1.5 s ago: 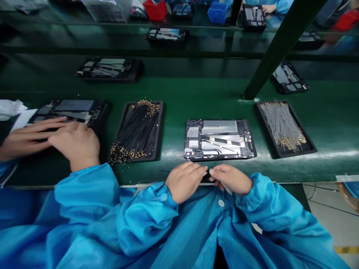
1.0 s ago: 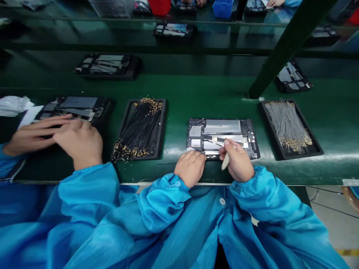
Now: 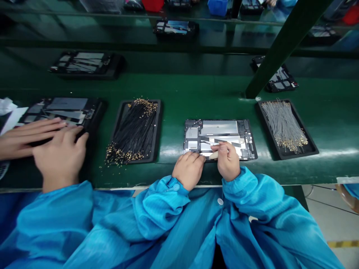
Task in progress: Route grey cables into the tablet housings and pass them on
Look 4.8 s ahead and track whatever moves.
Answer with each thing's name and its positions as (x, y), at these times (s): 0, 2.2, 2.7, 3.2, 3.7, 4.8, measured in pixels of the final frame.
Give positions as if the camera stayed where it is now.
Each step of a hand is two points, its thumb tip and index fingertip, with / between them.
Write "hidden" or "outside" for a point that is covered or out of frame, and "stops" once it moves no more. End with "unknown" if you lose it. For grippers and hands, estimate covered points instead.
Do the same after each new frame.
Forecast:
cream plastic pry stick: (213, 156) hidden hidden hidden hidden (243, 157)
thin grey cable: hidden hidden hidden hidden (222, 173) (232, 158)
left hand: (202, 161)/(204, 159) (197, 162)/(202, 166) (202, 164)/(203, 166) (207, 165)/(206, 167) (232, 183)/(237, 177) (228, 159)/(228, 158)

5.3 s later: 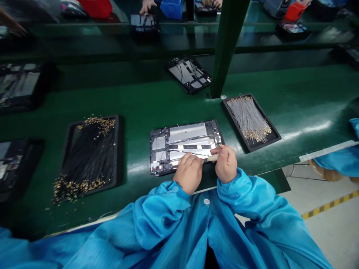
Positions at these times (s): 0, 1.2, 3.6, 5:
open tablet housing: (186, 147) (187, 148) (160, 112) (179, 152)
open tablet housing: (190, 74) (190, 74) (159, 110) (179, 152)
cream plastic pry stick: (212, 158) (237, 165) (227, 176) (173, 164)
left hand: (201, 161)/(203, 161) (158, 159)/(160, 161) (123, 108)/(127, 115) (142, 175)/(147, 172)
right hand: (220, 151)/(216, 146) (224, 142)/(223, 144) (223, 172)/(222, 177) (169, 168)/(173, 160)

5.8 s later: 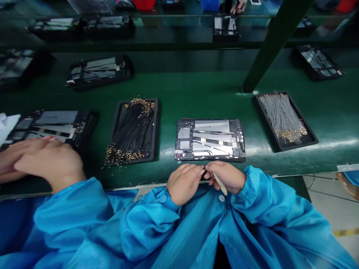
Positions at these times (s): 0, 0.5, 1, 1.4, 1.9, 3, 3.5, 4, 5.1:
cream plastic pry stick: (220, 184) (207, 155) (204, 156) (202, 156) (203, 150) (204, 153) (203, 156) hidden hidden
thin black cable: (204, 170) (156, 178) (155, 177) (155, 177) (158, 176) hidden hidden hidden hidden
left hand: (202, 173)/(206, 169) (195, 161)/(196, 158) (196, 160)/(196, 158) (195, 160)/(196, 159) (198, 168)/(200, 171) (195, 166)/(194, 164) (195, 161)/(195, 163) (192, 157)/(195, 163) (212, 176)/(212, 167)
right hand: (205, 168)/(204, 173) (211, 140)/(208, 139) (209, 147)/(207, 143) (206, 147)/(201, 147) (205, 135)/(201, 141) (202, 137)/(200, 139) (187, 146)/(187, 144) unknown

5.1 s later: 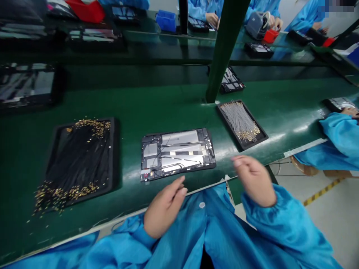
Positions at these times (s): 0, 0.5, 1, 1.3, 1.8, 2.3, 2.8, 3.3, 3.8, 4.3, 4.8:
cream plastic pry stick: hidden (214, 186) (214, 187) (212, 191) (213, 174) (202, 164) (202, 163) (203, 163) (204, 163) (202, 163) (206, 160)
thin grey cable: hidden (199, 171) (193, 169) (192, 176) (196, 166) (196, 166) (197, 166) hidden hidden hidden hidden
left hand: (183, 189)/(184, 180) (194, 177)/(197, 174) (185, 168)/(185, 166) (188, 173)/(188, 168) (193, 170)/(194, 168) (193, 170)/(194, 167) (193, 170)/(194, 168) (190, 172)/(192, 169) (194, 168)/(194, 167) (194, 168)/(194, 168) (191, 170)/(193, 168)
right hand: (237, 164)/(234, 165) (205, 167)/(204, 171) (201, 167)/(196, 171) (196, 175)/(194, 180) (205, 155)/(205, 154) (209, 155)/(208, 149) (207, 157)/(204, 153) (193, 160)/(190, 158) (211, 155)/(210, 151) (208, 156)/(208, 151) (196, 159)/(193, 156)

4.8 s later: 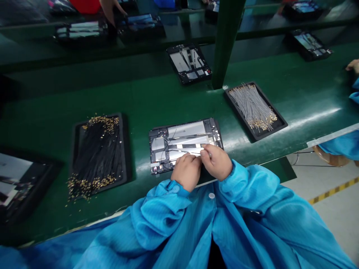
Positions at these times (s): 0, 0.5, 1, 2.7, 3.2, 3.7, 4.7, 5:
open tablet housing: (186, 145) (185, 142) (190, 147) (92, 85) stops
open tablet housing: (189, 64) (189, 64) (189, 64) (162, 51) (150, 34) (196, 145) stops
cream plastic pry stick: (213, 153) (216, 150) (233, 169) hidden hidden hidden hidden hidden
left hand: (199, 163)/(201, 160) (169, 148)/(170, 150) (145, 148)/(151, 152) (148, 74)/(154, 81) (127, 69)/(130, 70) (118, 133)/(117, 133) (178, 176)/(183, 174) unknown
right hand: (203, 153)/(200, 149) (220, 134)/(217, 132) (218, 146)/(220, 157) unknown

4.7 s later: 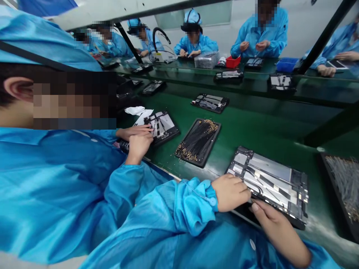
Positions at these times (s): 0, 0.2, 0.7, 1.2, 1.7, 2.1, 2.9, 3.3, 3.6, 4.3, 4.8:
cream plastic pry stick: hidden hidden (269, 248) (264, 198) (258, 190) (258, 190) (257, 188) (259, 189) (257, 189) (256, 187) (255, 186)
thin black cable: (250, 200) (253, 203) (218, 186) (243, 188) (244, 189) (244, 189) hidden hidden hidden hidden (205, 186)
right hand: (253, 206)/(248, 201) (259, 208)/(251, 207) (250, 214)/(247, 222) (273, 181)/(268, 177) (266, 187)/(264, 181) (267, 186)/(261, 181) (265, 178)/(257, 178) (269, 182)/(262, 179) (265, 183)/(258, 179) (260, 181)/(253, 180) (263, 176)/(258, 174)

